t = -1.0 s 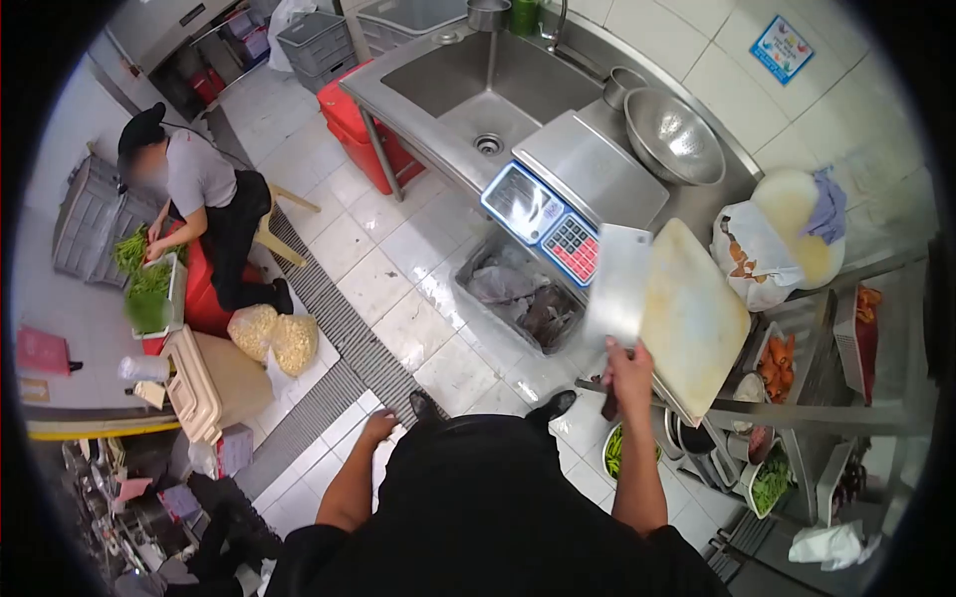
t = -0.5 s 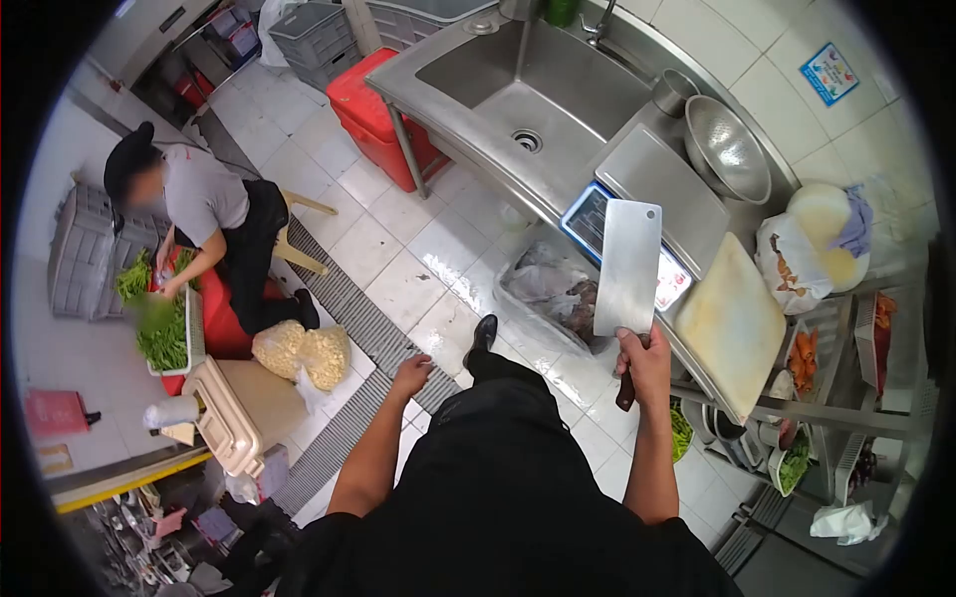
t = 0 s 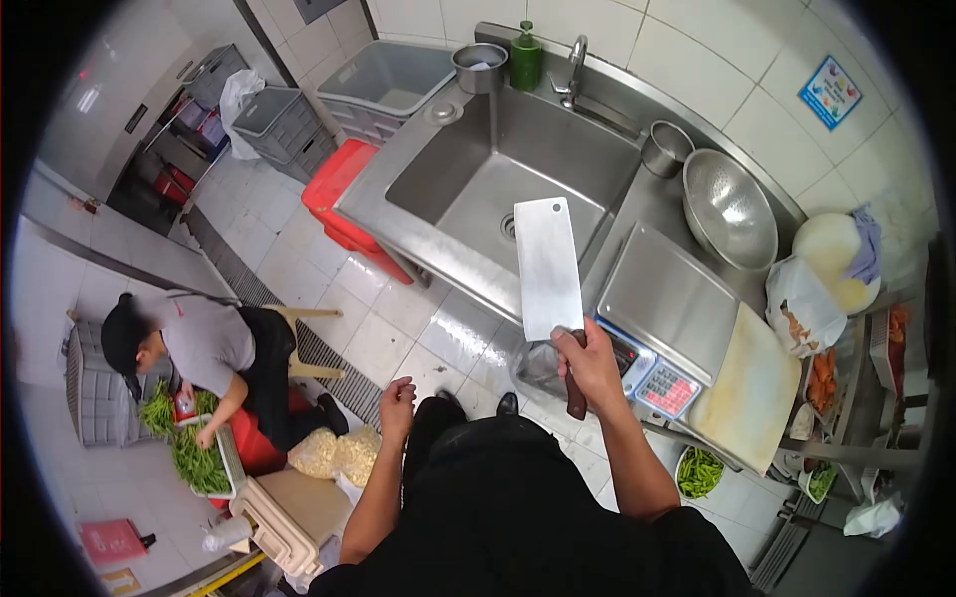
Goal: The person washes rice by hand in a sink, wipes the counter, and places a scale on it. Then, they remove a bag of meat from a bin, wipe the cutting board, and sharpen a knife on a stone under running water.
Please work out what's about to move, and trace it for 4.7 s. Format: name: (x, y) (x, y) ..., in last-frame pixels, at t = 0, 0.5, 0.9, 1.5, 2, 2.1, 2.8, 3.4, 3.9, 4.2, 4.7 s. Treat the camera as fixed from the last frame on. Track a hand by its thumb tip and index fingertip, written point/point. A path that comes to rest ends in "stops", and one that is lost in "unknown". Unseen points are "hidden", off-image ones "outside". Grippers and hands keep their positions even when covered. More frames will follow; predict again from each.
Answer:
steel cleaver with wooden handle: (551, 284) (554, 226) (557, 239) (550, 184) (548, 87) (547, 81) (558, 87) (581, 134) (571, 189) (558, 205) (542, 179)
rectangular sharpening stone: (606, 116) (606, 116) (615, 121) (483, 138) (459, 140) (467, 143) (503, 144) (550, 126) (561, 138) (522, 114) (474, 96)
round metal sink strainer: (444, 112) (444, 112) (444, 112) (444, 112) (444, 112) (444, 112) (444, 112) (444, 112) (444, 112) (444, 112) (471, 118)
left hand: (411, 389)/(412, 380) (530, 146)/(533, 138) (584, 114)/(590, 99) (465, 151)/(458, 145) (438, 157)/(430, 148) (446, 159)/(438, 152) (489, 158)/(481, 152) (538, 136)/(541, 123) (563, 137)/(561, 139) (514, 120)/(516, 117) (464, 109)/(465, 99)
right hand: (556, 334)/(557, 331) (542, 257)/(546, 265) (530, 255)/(529, 266) (532, 199)/(532, 209) (541, 105)/(550, 111) (541, 93)/(551, 100) (555, 99)/(561, 109) (576, 147)/(576, 157) (559, 204)/(555, 210) (544, 221)/(543, 227) (534, 194)/(531, 201)

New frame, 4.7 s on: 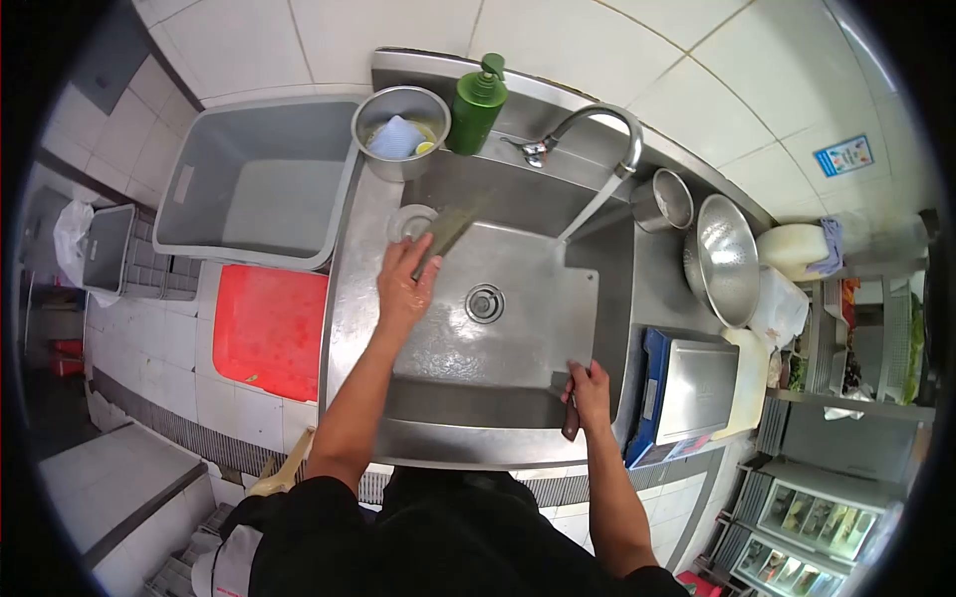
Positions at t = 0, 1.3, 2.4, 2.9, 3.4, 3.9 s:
steel cleaver with wooden handle: (572, 331) (538, 320) (422, 350) (401, 361) (367, 281) (389, 332)
rectangular sharpening stone: (445, 233) (358, 278) (343, 315) (339, 321) (329, 322) (326, 319)
round metal sink strainer: (412, 225) (475, 264) stops
left hand: (435, 259)/(426, 236) (441, 269)/(432, 247) (355, 357)/(329, 339) (354, 373)/(318, 343) stops
right hand: (574, 361)/(572, 369) (547, 356)/(555, 345) (437, 381)/(445, 366) (413, 388)/(426, 377) (371, 305)/(390, 305) (392, 355)/(409, 349)

